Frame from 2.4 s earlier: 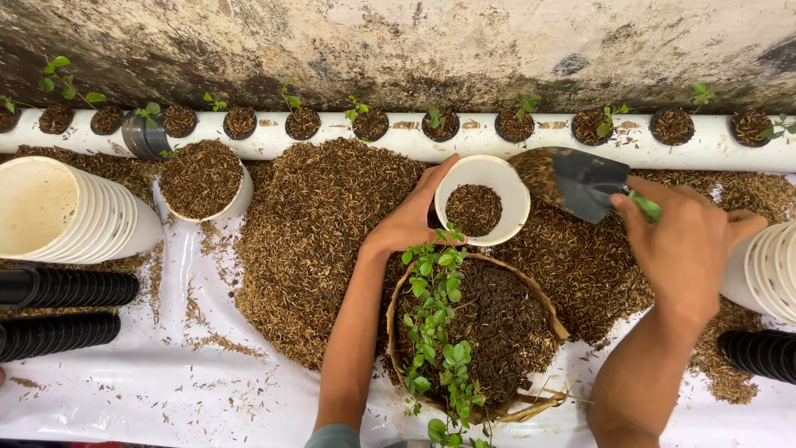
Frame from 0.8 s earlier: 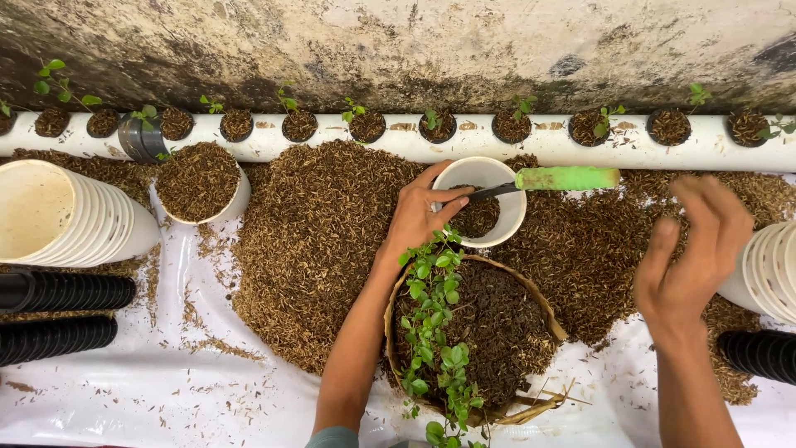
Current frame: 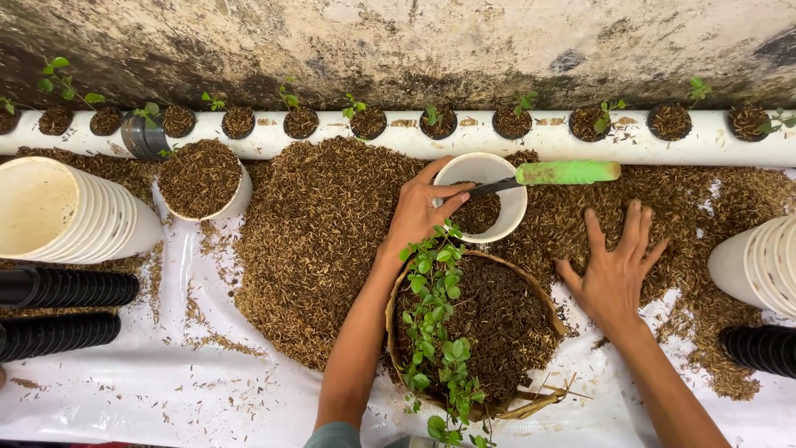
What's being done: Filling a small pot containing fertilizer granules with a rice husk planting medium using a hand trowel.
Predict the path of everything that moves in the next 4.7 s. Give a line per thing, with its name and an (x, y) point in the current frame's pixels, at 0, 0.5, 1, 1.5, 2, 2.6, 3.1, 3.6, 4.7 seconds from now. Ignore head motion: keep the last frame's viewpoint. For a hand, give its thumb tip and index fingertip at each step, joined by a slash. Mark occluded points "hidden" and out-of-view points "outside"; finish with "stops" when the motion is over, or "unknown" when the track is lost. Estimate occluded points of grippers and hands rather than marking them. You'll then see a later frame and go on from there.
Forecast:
hand trowel with green handle and black blade: (517, 180) (517, 180) (518, 181) (518, 181) (517, 180) (515, 183) (515, 187) (562, 173) (522, 182)
left hand: (464, 199)/(469, 183) (460, 201)/(466, 186) (461, 199)/(467, 186) (464, 198)/(468, 184) (460, 199)/(467, 185) (463, 198)/(467, 185) (465, 201)/(467, 165) (454, 186)/(460, 157) (446, 174)/(462, 154)
right hand: (556, 254)/(591, 204) (542, 291)/(516, 265) (538, 266)/(512, 244) (567, 233)/(580, 198) (531, 231)/(533, 201) (590, 194)/(600, 182) (525, 195)/(539, 170) (574, 195)/(574, 150) (522, 177)/(537, 199)

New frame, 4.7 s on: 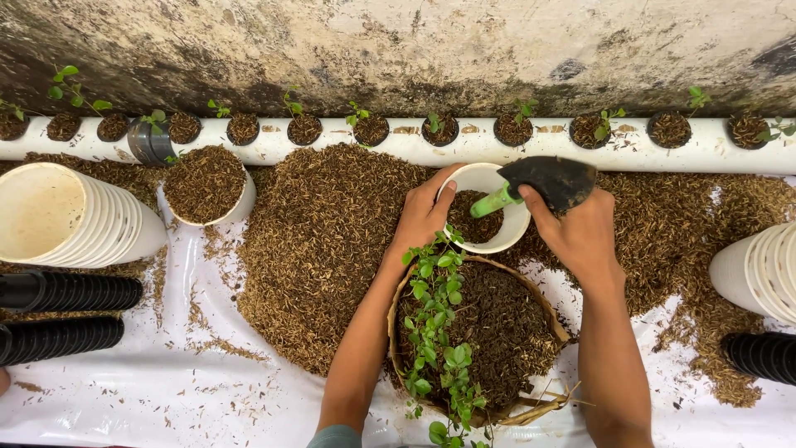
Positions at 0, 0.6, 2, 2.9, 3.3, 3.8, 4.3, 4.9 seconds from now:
hand trowel with green handle and black blade: (525, 188) (519, 192) (528, 191) (507, 200) (497, 209) (500, 212) (506, 203) (518, 191)
right hand: (525, 182)/(540, 205) (514, 190)/(521, 200) (527, 189)/(529, 188) (514, 202)/(507, 197) (502, 212)/(498, 206) (500, 211)/(502, 210) (503, 206)/(503, 201) (521, 194)/(522, 197)

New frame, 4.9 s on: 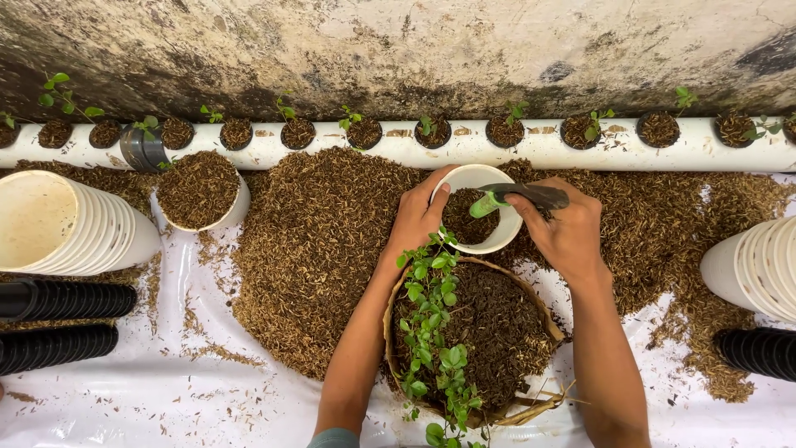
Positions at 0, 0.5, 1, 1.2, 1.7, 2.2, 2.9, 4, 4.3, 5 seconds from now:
hand trowel with green handle and black blade: (510, 193) (497, 207) (493, 208) (494, 203) (517, 192) (519, 196) (495, 219) (477, 222) (483, 209) (493, 209)
right hand: (512, 195)/(514, 198) (500, 205)/(501, 207) (500, 209)/(494, 205) (503, 205)/(493, 202) (520, 193)/(514, 191) (523, 193)/(525, 199) (491, 218)/(492, 220) (486, 222)/(477, 215) (496, 207)/(486, 203) (498, 209)/(492, 206)

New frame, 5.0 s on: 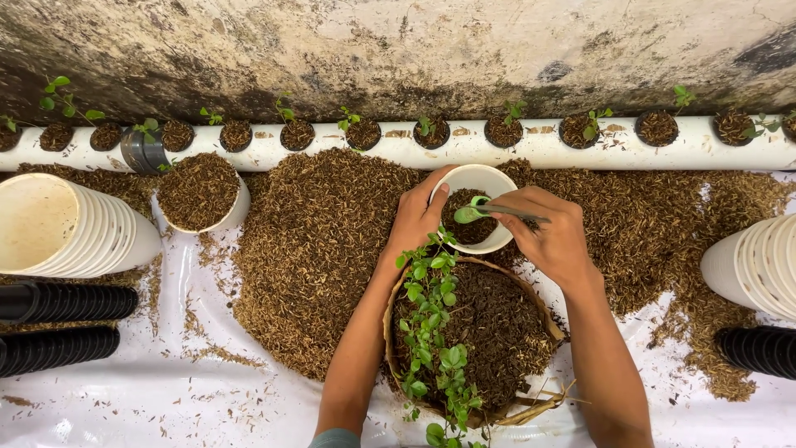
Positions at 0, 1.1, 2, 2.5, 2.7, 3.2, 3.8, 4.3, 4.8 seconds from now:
hand trowel with green handle and black blade: (491, 209) (491, 209) (500, 207) (511, 202) (511, 201) (506, 204) (509, 210) (507, 201) (513, 200)
right hand: (496, 209)/(489, 206) (499, 207)/(490, 202) (506, 207)/(506, 212) (511, 202)/(506, 199) (513, 200)/(506, 198) (512, 205)/(503, 200) (512, 205)/(508, 204) (510, 200)/(503, 197) (515, 197)/(513, 203)

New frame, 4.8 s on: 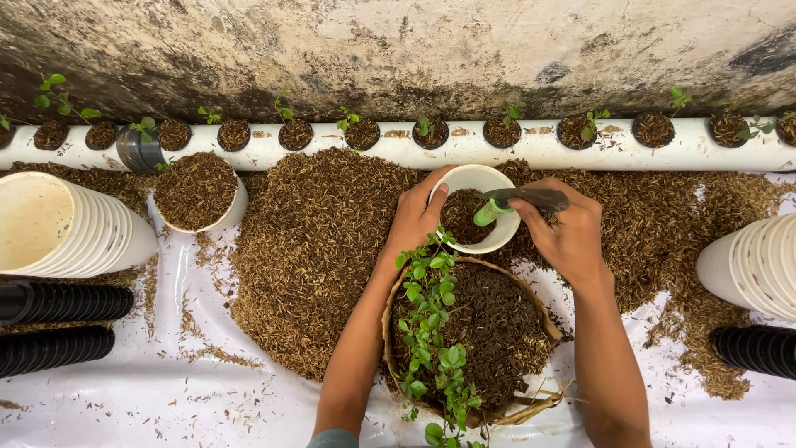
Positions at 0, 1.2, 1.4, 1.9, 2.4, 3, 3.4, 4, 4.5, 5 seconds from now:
hand trowel with green handle and black blade: (512, 199) (573, 190) (605, 183) (625, 222) (633, 208) (616, 204) (607, 205) (584, 196) (612, 197) (616, 198)
right hand: (514, 197)/(512, 202) (583, 190)/(574, 177) (618, 193)/(633, 213) (640, 249)/(639, 239) (637, 221)/(650, 193) (615, 211)/(634, 190) (610, 209)/(614, 199) (588, 203)/(598, 188) (621, 203)/(634, 185) (617, 201)/(623, 186)

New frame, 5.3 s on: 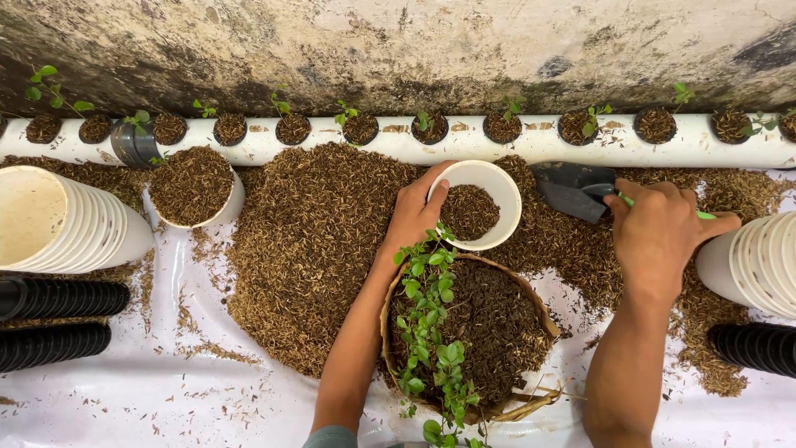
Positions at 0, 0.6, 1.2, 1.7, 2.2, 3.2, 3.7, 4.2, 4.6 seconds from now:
hand trowel with green handle and black blade: (604, 195) (591, 202) (607, 198) (585, 192) (585, 164) (528, 186) (528, 194) (511, 201) (506, 197)
right hand: (612, 199)/(620, 186) (594, 206)/(595, 198) (615, 200)/(623, 193) (590, 199)/(598, 183) (592, 174)/(603, 169) (530, 186)/(542, 196) (531, 195)/(539, 207) (515, 205)/(516, 206) (515, 200)/(511, 195)

